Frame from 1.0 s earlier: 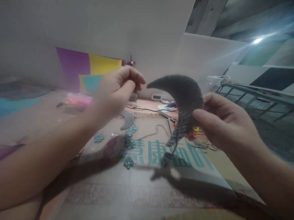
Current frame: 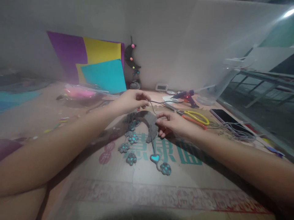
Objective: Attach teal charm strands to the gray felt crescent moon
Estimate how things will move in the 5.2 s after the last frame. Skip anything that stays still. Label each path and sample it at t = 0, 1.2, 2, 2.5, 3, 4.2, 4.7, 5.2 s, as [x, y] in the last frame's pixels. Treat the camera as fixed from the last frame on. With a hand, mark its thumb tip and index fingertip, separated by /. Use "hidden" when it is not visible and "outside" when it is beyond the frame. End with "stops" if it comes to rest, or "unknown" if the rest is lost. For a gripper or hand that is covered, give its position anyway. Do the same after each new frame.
gray string: [153, 109] [165, 115] [167, 115] [167, 115] [167, 116] [166, 116] stops
left hand: [150, 104]/[150, 102] [160, 120]/[158, 126] [124, 110]/[122, 113] [114, 109]/[121, 111] [106, 107]/[109, 108] [103, 102]/[105, 103] [110, 108]/[115, 109] [106, 112]/[106, 108]
right hand: [154, 122]/[156, 120] [169, 112]/[168, 114] [170, 112]/[170, 115] [170, 113]/[170, 116] [169, 113]/[171, 116] [168, 114]/[170, 118] stops

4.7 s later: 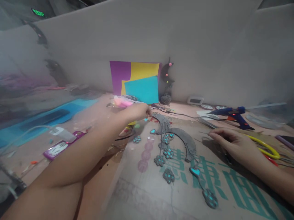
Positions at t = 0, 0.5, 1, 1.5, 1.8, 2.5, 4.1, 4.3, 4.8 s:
gray crescent moon with paw charms: [164, 122] [164, 122] [164, 122] [164, 122] [164, 122] [164, 118] [174, 115] stops
gray string: [205, 135] [206, 136] [206, 137] [201, 138] hidden hidden hidden hidden [219, 146]
small teal felt piece: hidden hidden hidden [145, 119] [144, 127] [144, 127] hidden [196, 131] [191, 137]
left hand: [146, 118]/[149, 119] [141, 121]/[140, 117] [136, 123]/[135, 121] [143, 122]/[140, 121] [143, 118]/[141, 118] [158, 115]/[161, 111] [174, 132]/[175, 131] [198, 135]/[199, 132] [196, 139]/[195, 132]
right hand: [210, 134]/[211, 138] [209, 134]/[211, 139] [209, 135]/[210, 139] [207, 135]/[202, 136] [188, 131]/[184, 124] [166, 121]/[164, 118] [211, 138]/[204, 136] [215, 140]/[211, 140] [214, 141]/[210, 145]

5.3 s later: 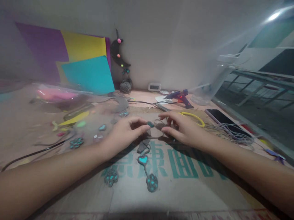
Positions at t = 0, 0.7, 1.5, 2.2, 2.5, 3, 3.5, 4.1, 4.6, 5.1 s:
gray string: [158, 122] [159, 131] stops
blue hot glue gun: [179, 96] [179, 95] [192, 109] [190, 121] stops
right hand: [162, 128]/[159, 119] [181, 103]/[180, 99] [181, 119]/[182, 120] [178, 128]/[182, 129] stops

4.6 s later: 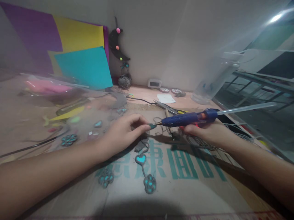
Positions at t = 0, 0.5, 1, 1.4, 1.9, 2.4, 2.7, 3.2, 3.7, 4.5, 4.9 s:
gray string: [158, 130] [158, 130] [158, 130] [158, 130] [158, 130] [157, 126] [159, 122] [160, 127] [158, 129] stops
blue hot glue gun: [193, 119] [192, 119] [193, 89] [180, 93] stops
small teal felt piece: [153, 126] [151, 121] [150, 122] [151, 122] [145, 115] [150, 120] [151, 125] [153, 132] [154, 134] stops
left hand: [149, 126]/[147, 129] [148, 122]/[144, 127] [147, 121]/[145, 125] [147, 121]/[145, 125] [143, 114]/[141, 118] [147, 120]/[145, 122] [149, 124]/[147, 126] [151, 129]/[150, 131] [151, 131]/[152, 133] stops
right hand: [179, 127]/[182, 128] [179, 128]/[181, 128] [189, 93]/[188, 98] [179, 96]/[179, 99] [172, 116]/[171, 116] [163, 126]/[160, 129] [168, 122]/[163, 120] [166, 123]/[163, 126] [164, 128]/[162, 130] [161, 131]/[163, 132] [161, 132]/[162, 133]

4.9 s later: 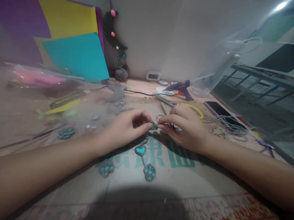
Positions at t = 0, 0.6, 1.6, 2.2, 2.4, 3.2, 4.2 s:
gray string: [158, 120] [158, 120] [157, 123] [156, 126] [156, 121] stops
left hand: [152, 125]/[151, 125] [152, 124]/[150, 124] [149, 120]/[147, 120] [149, 122]/[149, 122] [150, 123]/[150, 121] [151, 123]/[153, 119] [153, 129]/[153, 124]
right hand: [160, 124]/[161, 125] [162, 124]/[161, 126] [160, 127]/[165, 139] [155, 133]/[154, 121] [157, 127]/[158, 124] [156, 126]/[157, 125] [154, 127]/[158, 127]

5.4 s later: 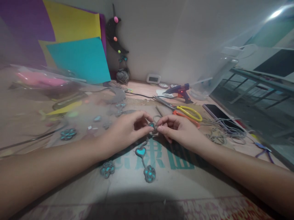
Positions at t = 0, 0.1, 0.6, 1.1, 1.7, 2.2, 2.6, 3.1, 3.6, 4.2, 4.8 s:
right hand: [155, 130]/[156, 129] [155, 130]/[158, 128] [155, 129]/[157, 131] [158, 128]/[158, 128] [161, 122]/[160, 115] [157, 128]/[157, 128] [160, 125]/[158, 129] [159, 124]/[157, 126] [156, 128]/[159, 126] [156, 129]/[159, 131] [162, 118]/[164, 117]

